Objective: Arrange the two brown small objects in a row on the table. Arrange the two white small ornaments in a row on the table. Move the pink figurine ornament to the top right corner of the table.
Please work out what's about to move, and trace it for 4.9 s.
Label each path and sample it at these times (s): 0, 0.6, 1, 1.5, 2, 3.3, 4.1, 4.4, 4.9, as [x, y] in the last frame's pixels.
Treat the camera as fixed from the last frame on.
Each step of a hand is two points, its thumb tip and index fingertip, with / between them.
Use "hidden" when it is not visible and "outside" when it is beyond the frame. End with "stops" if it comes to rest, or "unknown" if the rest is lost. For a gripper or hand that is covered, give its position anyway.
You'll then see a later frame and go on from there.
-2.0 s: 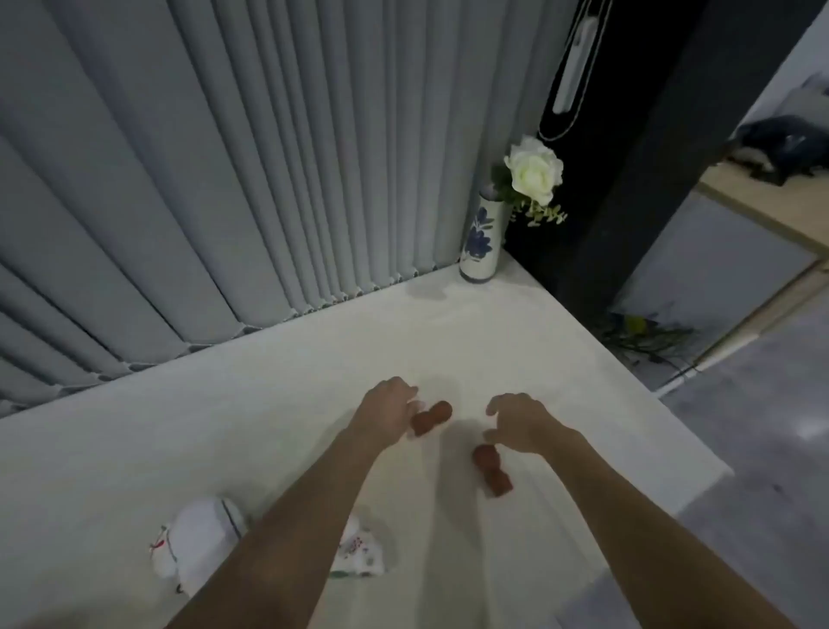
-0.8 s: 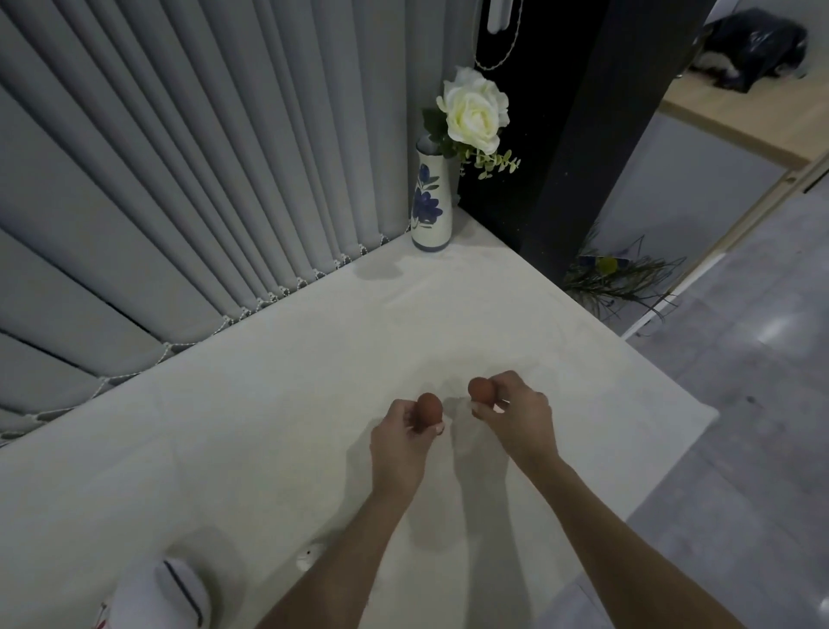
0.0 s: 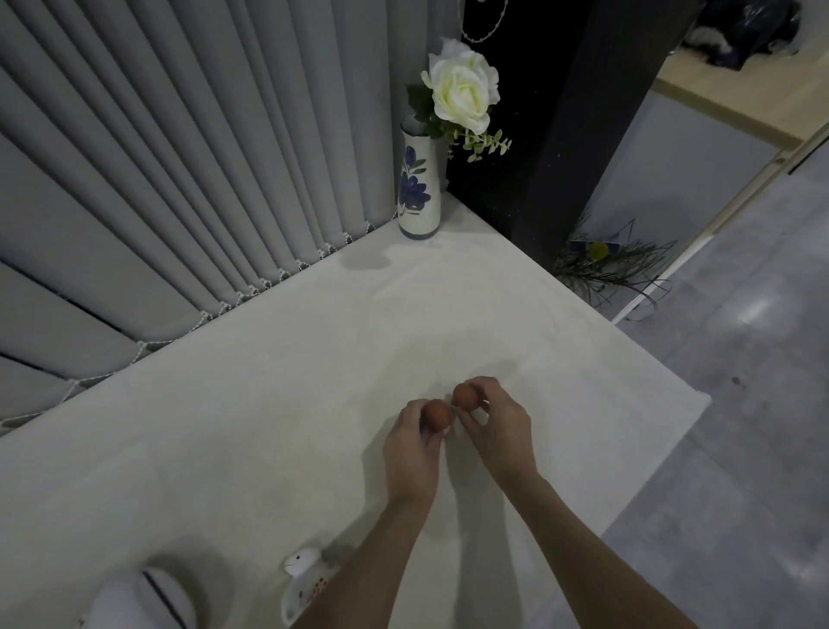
larger white ornament with purple cord: [140, 604] [140, 604] [140, 604] outside [166, 600] [314, 509] [285, 529] stops
small white patterned ornament: [306, 584] [306, 584] [306, 584] [301, 618] outside [379, 459] [391, 446] stops
left hand: [433, 421]/[436, 408] [406, 449]/[384, 394] [225, 511]/[182, 473] [118, 593]/outside [200, 568]/[174, 578] [322, 539]/[303, 464] outside outside outside
right hand: [457, 409]/[462, 390] [490, 418]/[499, 360] [347, 485]/[344, 446] outside/[306, 577] outside/[312, 628] [395, 456]/[371, 438] [239, 465]/[210, 383] outside/[6, 560] outside

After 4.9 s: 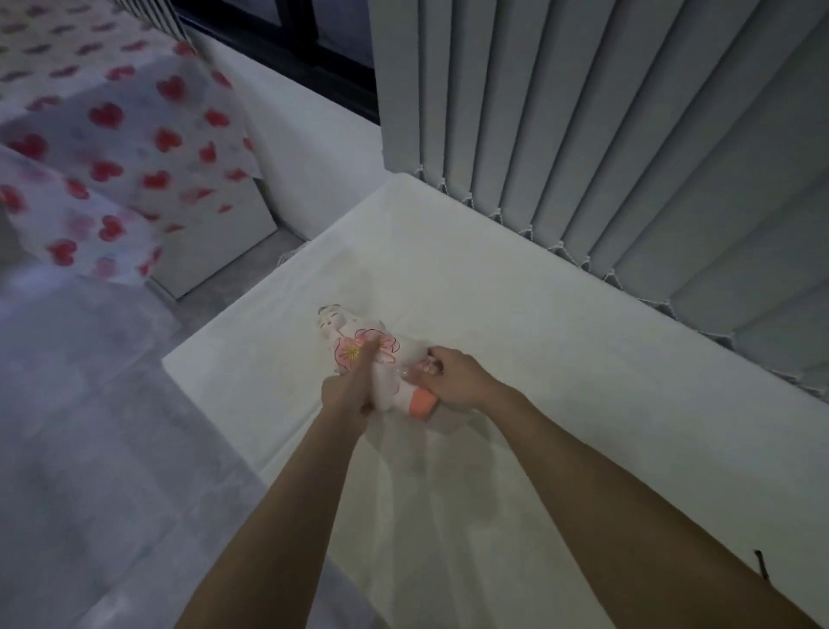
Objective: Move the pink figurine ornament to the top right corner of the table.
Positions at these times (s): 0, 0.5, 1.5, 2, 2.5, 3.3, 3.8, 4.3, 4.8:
pink doll figurine: [376, 362] [459, 353] [639, 487] [645, 499] [655, 513] [794, 433] outside outside outside
left hand: [379, 337]/[372, 367] [469, 356]/[463, 362] [651, 577]/[637, 475] [662, 596]/[633, 474] [617, 618]/[582, 459] [783, 513]/[800, 415] outside outside outside
right hand: [397, 369]/[410, 366] [465, 388]/[488, 369] [610, 550]/[661, 496] [614, 565]/[679, 498] outside/[782, 578] [752, 489]/outside outside outside outside

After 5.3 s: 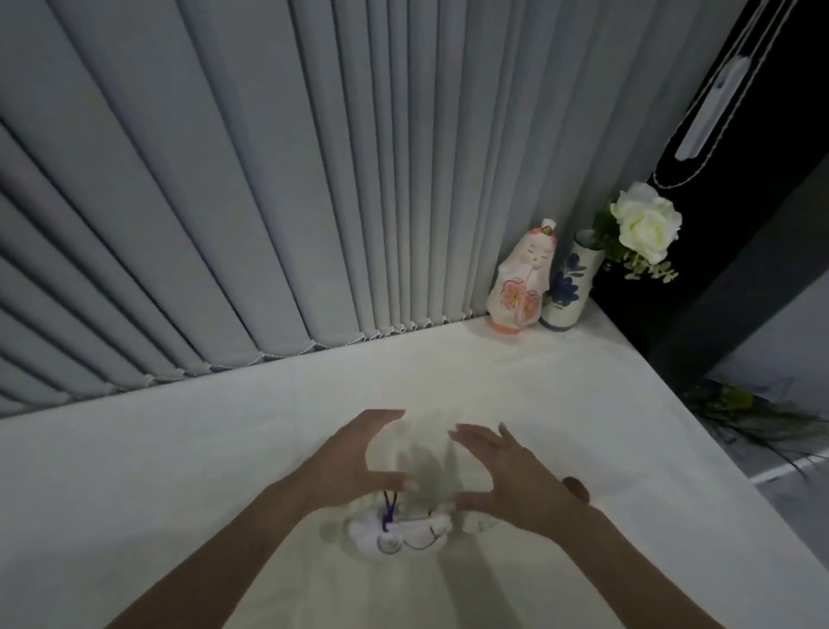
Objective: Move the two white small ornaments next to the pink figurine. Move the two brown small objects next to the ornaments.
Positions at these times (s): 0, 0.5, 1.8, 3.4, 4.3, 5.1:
small brown figurine: [538, 499] [538, 499] [538, 499] [538, 499] [545, 444] [574, 338]
small brown figurine: [575, 490] [575, 490] [575, 490] [575, 490] [582, 447] [602, 347]
larger white ornament with purple cord: [398, 533] [403, 540] [463, 329] stops
small white patterned ornament: [481, 521] [481, 521] [508, 343] [513, 355] stops
left hand: [415, 481]/[406, 408] [388, 573]/[397, 496] [452, 344]/[460, 318] [482, 467]/[492, 402] [547, 463]/[564, 434] [566, 342]/[571, 338]
right hand: [444, 498]/[445, 424] [448, 554]/[431, 477] [520, 347]/[514, 337] [598, 470]/[586, 423] [576, 454]/[570, 447] [602, 353]/[599, 352]

